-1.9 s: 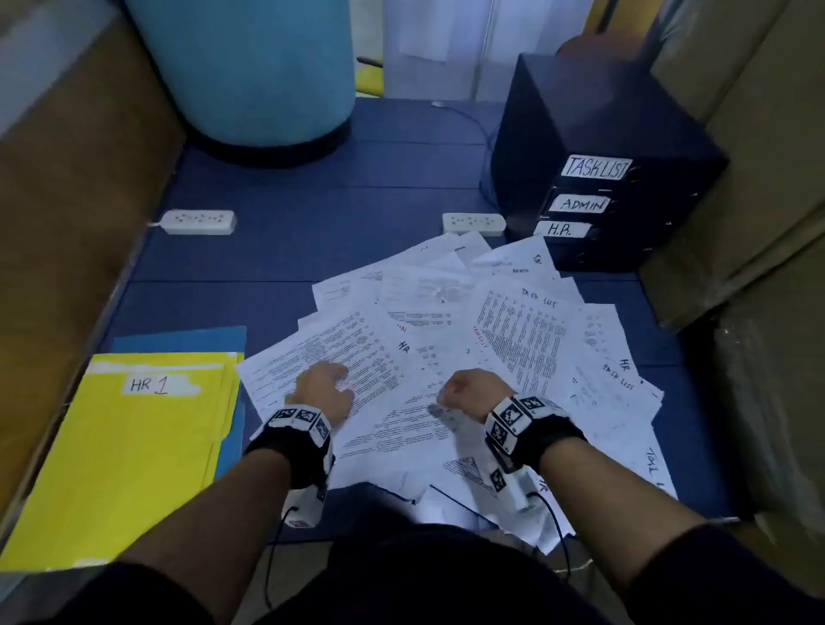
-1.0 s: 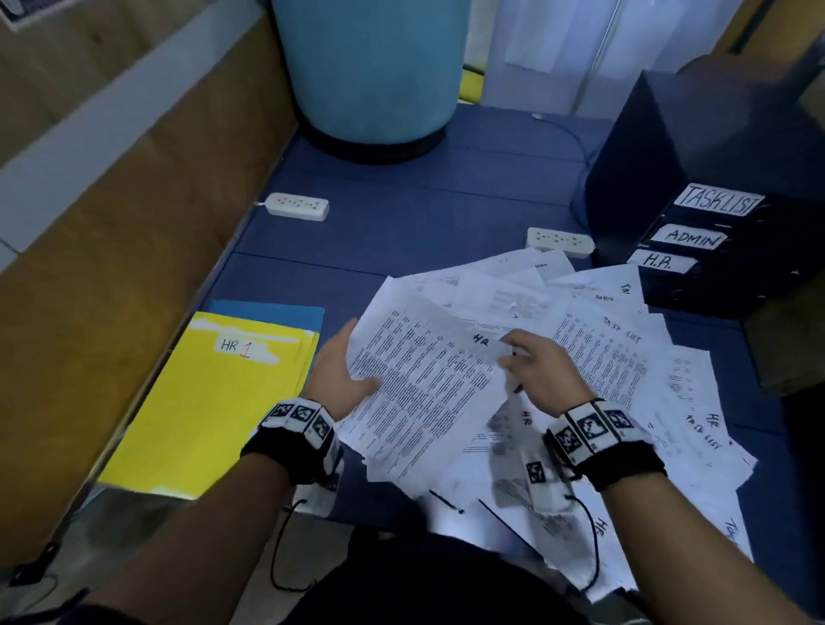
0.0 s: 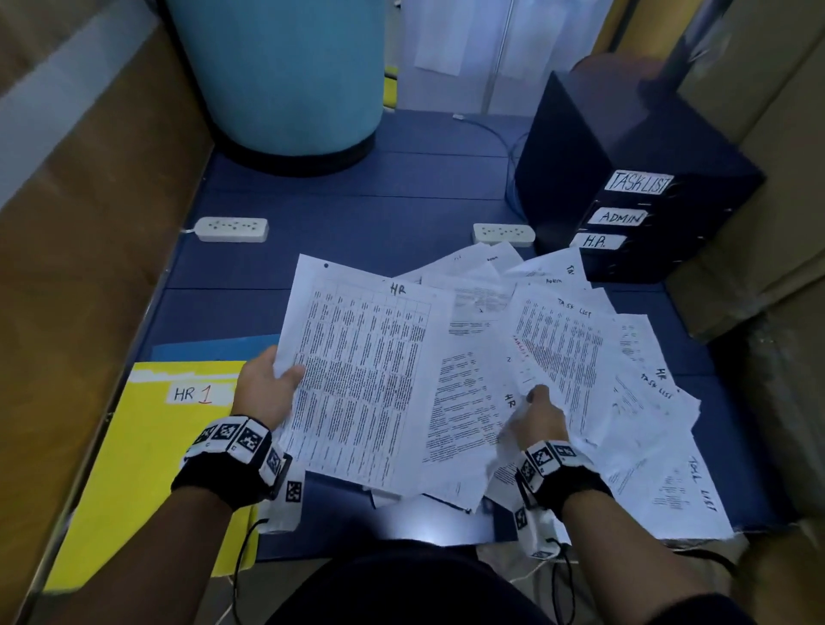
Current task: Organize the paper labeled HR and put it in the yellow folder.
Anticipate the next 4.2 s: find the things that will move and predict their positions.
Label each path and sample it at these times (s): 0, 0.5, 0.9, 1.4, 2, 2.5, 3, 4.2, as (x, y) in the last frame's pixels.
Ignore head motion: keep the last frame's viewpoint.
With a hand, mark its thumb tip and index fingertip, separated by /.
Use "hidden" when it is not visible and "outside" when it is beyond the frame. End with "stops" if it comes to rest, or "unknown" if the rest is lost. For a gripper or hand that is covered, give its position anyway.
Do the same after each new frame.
printed sheets marked HR: (361, 374) (380, 382) (415, 389) (386, 365) (388, 379) (415, 374) (410, 347) (301, 395)
printed sheet marked HR: (467, 406) (493, 375) (462, 301) (390, 262) (385, 273) hidden hidden hidden
printed sheet marked HR: hidden hidden hidden (488, 394) (494, 388) (482, 290) (397, 222) hidden
left hand: (298, 363)/(298, 354) (316, 368)/(321, 356) (352, 360)/(360, 341) (328, 354)/(328, 337) (324, 362)/(327, 347) (342, 356)/(353, 347) (347, 340)/(334, 307) (225, 411)/(227, 402)
right hand: (520, 419)/(529, 405) (551, 370)/(536, 365) (513, 323)/(505, 333) (526, 325)/(520, 331) (538, 393)/(534, 384) (551, 318)/(543, 319) (479, 343)/(480, 327) (369, 400)/(372, 400)

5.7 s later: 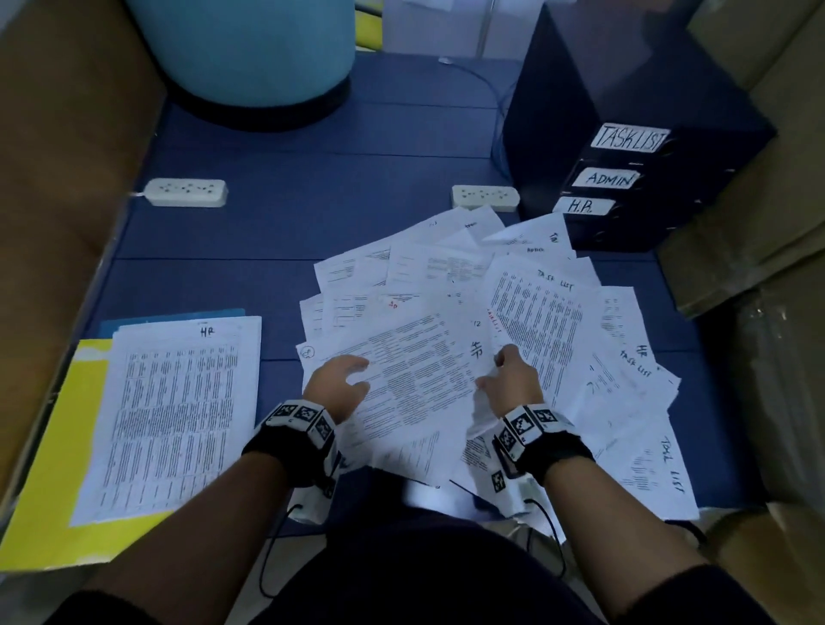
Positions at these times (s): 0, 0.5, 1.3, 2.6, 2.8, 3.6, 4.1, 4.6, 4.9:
HR sheet with circled corner mark: (402, 376) (463, 362) (372, 345) (169, 408) stops
sheet marked ADMIN in red: (391, 307) (391, 307) (391, 307) (391, 307) (430, 386) (456, 354) (383, 318) (279, 257) (264, 251)
left hand: (364, 382)/(369, 361) (371, 351)/(372, 326) (318, 348)/(308, 329) (302, 378)/(306, 356) (376, 382)/(374, 358) (395, 360)/(358, 342) (342, 358)/(335, 350) (215, 350)/(201, 330) (177, 346)/(174, 329)
right hand: (492, 378)/(497, 369) (553, 321)/(537, 322) (434, 344)/(440, 350) (417, 360)/(429, 365) (480, 385)/(506, 373) (496, 351)/(511, 354) (451, 351)/(444, 338) (337, 300)/(329, 294) (304, 290)/(303, 285)

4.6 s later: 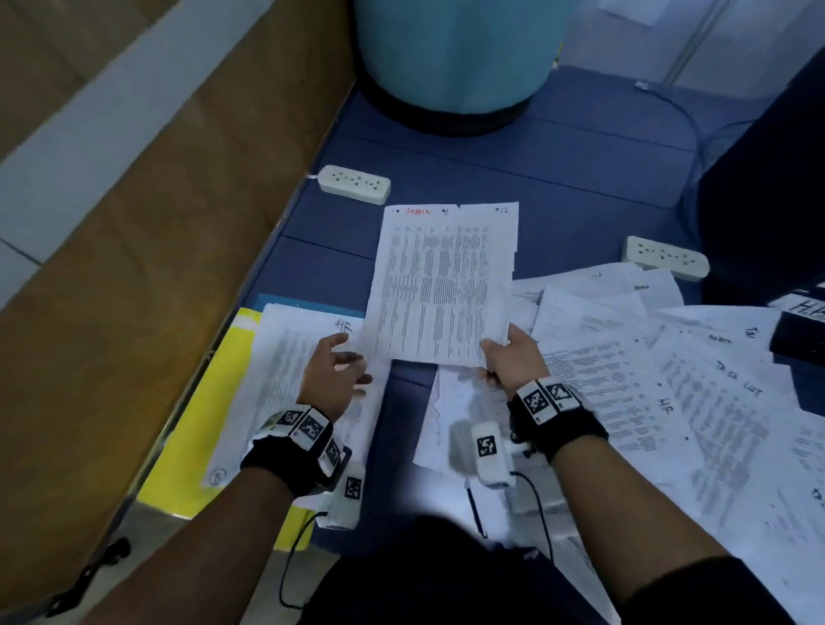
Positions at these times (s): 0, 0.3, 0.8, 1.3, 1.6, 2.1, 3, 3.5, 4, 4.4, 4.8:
sheet marked ADMIN in red: (442, 283) (416, 264) stops
printed sheet marked HR: (612, 393) (612, 393) (585, 402) (557, 411) (564, 427) (590, 461) (490, 433) (548, 450) (403, 419) (303, 424) (285, 418)
sheet with small red TASKLIST heading: hidden hidden hidden hidden hidden hidden (630, 452) (643, 368) (518, 418) (467, 423) (472, 417)
left hand: (360, 361)/(351, 337) (325, 345)/(326, 326) (419, 346)/(430, 329) (525, 423)/(526, 399) (528, 437)/(528, 410) (551, 416)/(558, 410) (444, 399)/(444, 388) (496, 408)/(504, 407) (351, 396)/(348, 394) (244, 399)/(233, 373) (368, 372)/(348, 329)
right hand: (488, 343)/(480, 334) (446, 315)/(445, 309) (530, 341)/(542, 347) (657, 453)/(692, 444) (695, 445)/(697, 444) (733, 440)/(748, 444) (728, 474)/(706, 469) (712, 424)/(721, 412) (535, 395)/(530, 388) (527, 409)/(527, 398) (537, 414)/(534, 394)

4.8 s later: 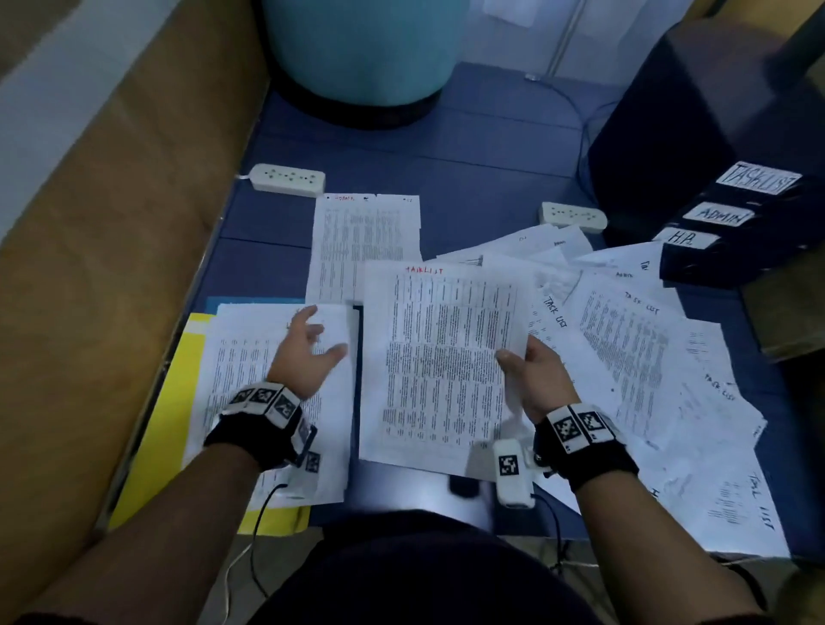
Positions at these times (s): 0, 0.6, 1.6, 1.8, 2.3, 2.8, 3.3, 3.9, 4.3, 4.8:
sheet with small red TASKLIST heading: (445, 367) (451, 377) (463, 365) (474, 366) (537, 354) (495, 332) (434, 282) (499, 344) (494, 255) (564, 192)
torn sheet marked TASK LIST in black: (557, 329) (557, 329) (578, 351) (596, 333) (573, 231) (508, 206) (430, 169) (591, 208) (571, 190) (599, 166)
sheet with large red TASK LIST heading: hidden hidden hidden hidden (700, 296) (645, 336) (636, 331) (582, 349) (616, 312) (632, 305)
left hand: (343, 345)/(315, 310) (400, 353)/(393, 334) (412, 338)/(412, 319) (425, 334)/(426, 320) (476, 312)/(485, 299) (443, 306)/(448, 297) (400, 273)/(384, 268) (499, 307)/(508, 287) (497, 307)/(490, 287) (497, 265)/(489, 273)
right hand: (500, 350)/(493, 336) (567, 387)/(606, 368) (602, 363)/(600, 366) (626, 338)/(614, 341) (648, 292)/(661, 279) (629, 302)/(622, 309) (656, 299)/(649, 287) (598, 295)/(588, 278) (654, 251)/(660, 248) (648, 257)/(654, 254)

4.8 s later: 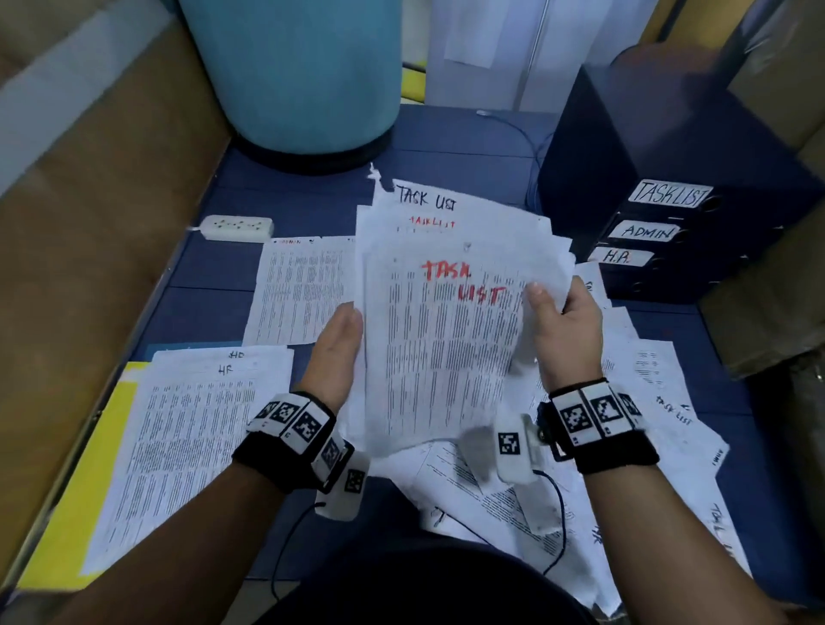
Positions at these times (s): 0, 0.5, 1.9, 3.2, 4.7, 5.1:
sheet marked ADMIN in red: (304, 289) (304, 289) (274, 276) (272, 284) stops
sheet with small red TASKLIST heading: (432, 225) (417, 259) hidden hidden hidden hidden
sheet with large red TASK LIST heading: (454, 338) (439, 318) (368, 238) (409, 281) stops
sheets marked TASK LIST in black: (572, 347) (572, 347) hidden (595, 390) (563, 348) (544, 351)
left hand: (366, 302)/(378, 308) (377, 347)/(370, 322) (324, 318)/(309, 310) (484, 397)/(474, 365) (450, 361)/(454, 333) (448, 343)/(454, 335)
right hand: (530, 282)/(532, 279) (481, 342)/(499, 336) (424, 294)/(436, 296) (644, 405)/(641, 408) (611, 376)/(606, 365) (597, 378)/(589, 362)

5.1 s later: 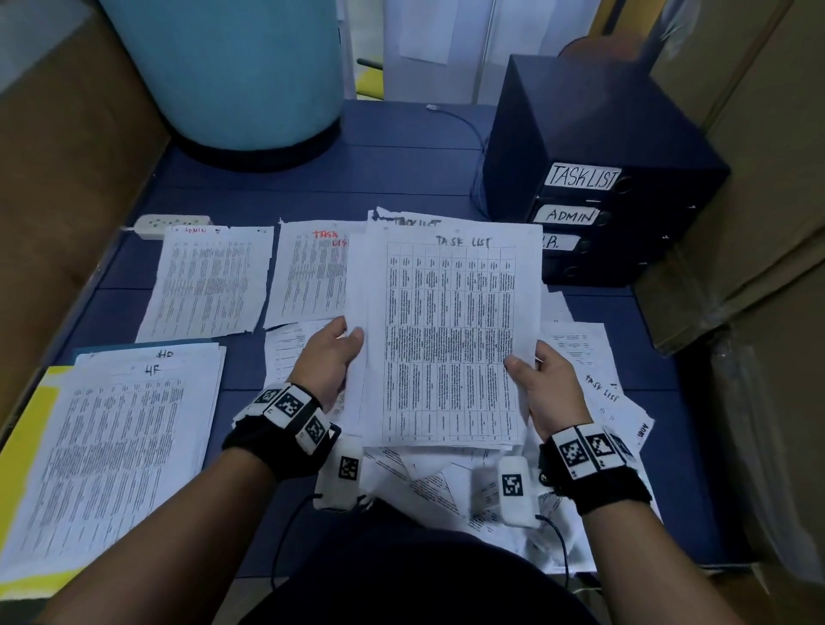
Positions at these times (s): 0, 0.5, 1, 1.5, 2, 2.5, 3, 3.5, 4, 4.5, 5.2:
sheets marked TASK LIST in black: (451, 332) (584, 290) (457, 336) (337, 293) (279, 212) (290, 239) (314, 262) (314, 262) (314, 262) hidden hidden
sheets marked TASK LIST in black: hidden hidden hidden (491, 338) (491, 338) (491, 338) (491, 338) (468, 380) (396, 303) (325, 244) (317, 259)
left hand: (362, 330)/(371, 322) (347, 330)/(357, 308) (359, 331)/(374, 317) (297, 330)/(283, 303) (242, 304)/(227, 283) (269, 314)/(273, 298) (397, 371)/(407, 354) (406, 397)/(403, 369) (347, 342)/(344, 320) (246, 312)/(240, 293) (353, 350)/(357, 334)
right hand: (510, 358)/(503, 343) (612, 342)/(613, 330) (511, 354)/(507, 337) (420, 347)/(420, 341) (362, 274)/(360, 273) (364, 282)/(380, 286) (498, 392)/(523, 398) (526, 404)/(532, 397) (451, 347)/(447, 341) (379, 275)/(376, 277) (448, 354)/(459, 355)

